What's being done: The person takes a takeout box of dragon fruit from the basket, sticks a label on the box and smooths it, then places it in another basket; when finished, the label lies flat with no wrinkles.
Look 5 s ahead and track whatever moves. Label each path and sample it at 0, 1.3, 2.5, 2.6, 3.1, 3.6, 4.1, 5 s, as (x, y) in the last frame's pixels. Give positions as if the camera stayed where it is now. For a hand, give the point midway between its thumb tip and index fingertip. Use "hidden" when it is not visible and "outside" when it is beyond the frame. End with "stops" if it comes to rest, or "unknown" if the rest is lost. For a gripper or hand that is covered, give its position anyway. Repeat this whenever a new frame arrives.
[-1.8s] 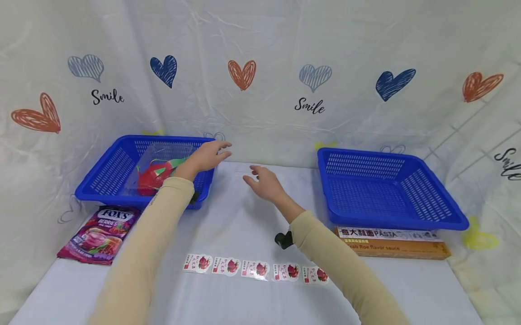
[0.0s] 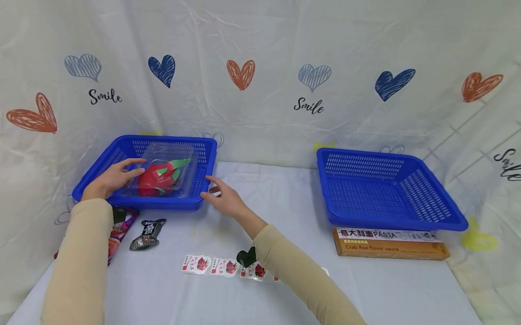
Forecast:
clear takeout box of dragon fruit: (160, 172) (163, 171) (172, 158) (173, 157) (181, 155) (196, 147) (206, 147) (229, 156)
left hand: (150, 165) (153, 167) (155, 144) (157, 142) (165, 137) (178, 132) (190, 135) (215, 147)
right hand: (210, 184) (209, 183) (209, 184) (209, 184) (229, 161) (235, 148) (238, 146) (260, 151)

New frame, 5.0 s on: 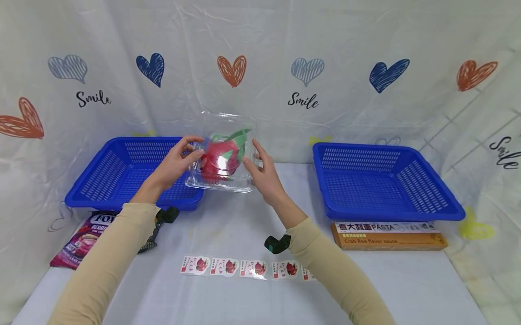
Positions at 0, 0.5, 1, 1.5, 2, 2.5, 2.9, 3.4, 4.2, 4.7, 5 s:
clear takeout box of dragon fruit: (222, 155) (237, 166) (248, 177) (257, 186) (262, 191) stops
left hand: (209, 146) (225, 158) (240, 173) (248, 186) (253, 190) (253, 191) (253, 190) (254, 187) (255, 184) (255, 184) (250, 182)
right hand: (255, 149) (270, 158) (281, 170) (287, 178) (291, 183) (292, 185) (293, 187) (294, 186) (294, 182) stops

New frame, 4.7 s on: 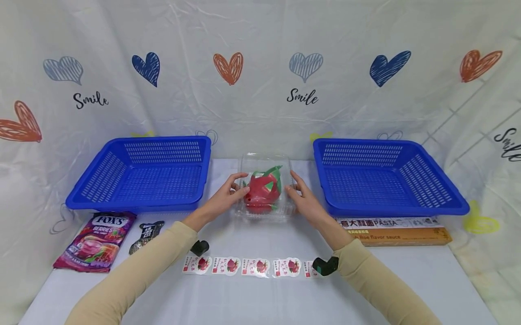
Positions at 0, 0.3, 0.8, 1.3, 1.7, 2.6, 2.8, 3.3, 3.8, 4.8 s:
left hand: (255, 182) (249, 180) (237, 211) (270, 244) (300, 255) (320, 267) stops
right hand: (296, 179) (298, 180) (310, 196) (322, 222) (327, 244) (337, 261) (336, 262) (334, 265) (334, 270) (335, 262)

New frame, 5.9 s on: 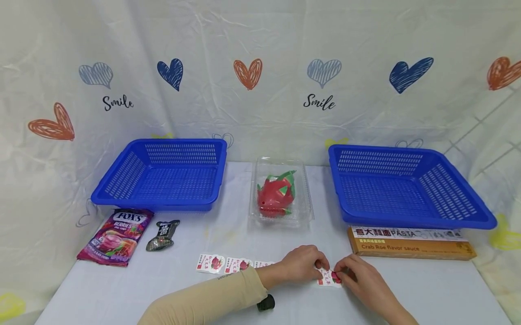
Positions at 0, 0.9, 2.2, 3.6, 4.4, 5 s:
dragon fruit label sticker: (331, 277) (331, 277) (332, 273) (334, 229) (312, 189) (311, 184)
backing strip of dragon fruit labels: (268, 269) (268, 270) (272, 282) (270, 277) stops
left hand: (332, 276) (332, 277) (329, 276) (340, 227) (317, 186) (315, 181)
right hand: (344, 275) (346, 272) (349, 266) (339, 214) (330, 192) (324, 183)

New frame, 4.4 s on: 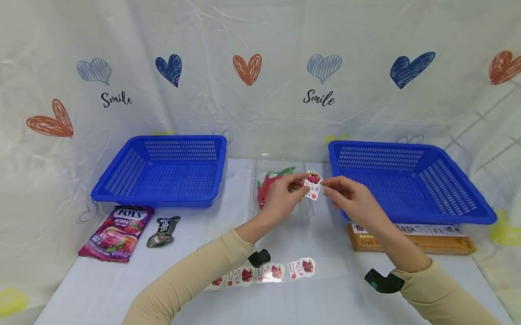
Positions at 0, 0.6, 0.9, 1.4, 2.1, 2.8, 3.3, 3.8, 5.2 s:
dragon fruit label sticker: (312, 185) (311, 181) (306, 177) (297, 172) (285, 173) (282, 178) stops
left hand: (317, 183) (315, 177) (309, 171) (301, 170) (289, 172) (285, 176) stops
right hand: (330, 188) (323, 179) (319, 176) (308, 171) (295, 173) (292, 177) (292, 179) stops

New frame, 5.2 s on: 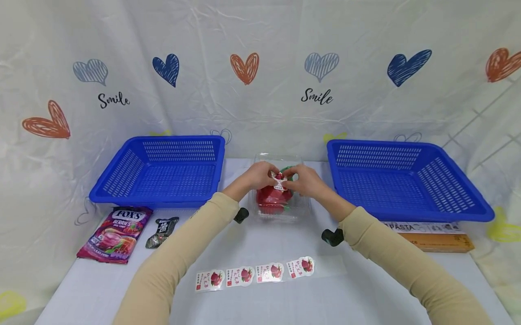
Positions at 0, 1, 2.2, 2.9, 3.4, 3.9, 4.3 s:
left hand: (285, 179) (284, 183) (283, 182) (282, 180) (282, 183) (278, 189) (268, 188)
right hand: (289, 181) (289, 184) (291, 183) (291, 182) (291, 185) (301, 184) (306, 186)

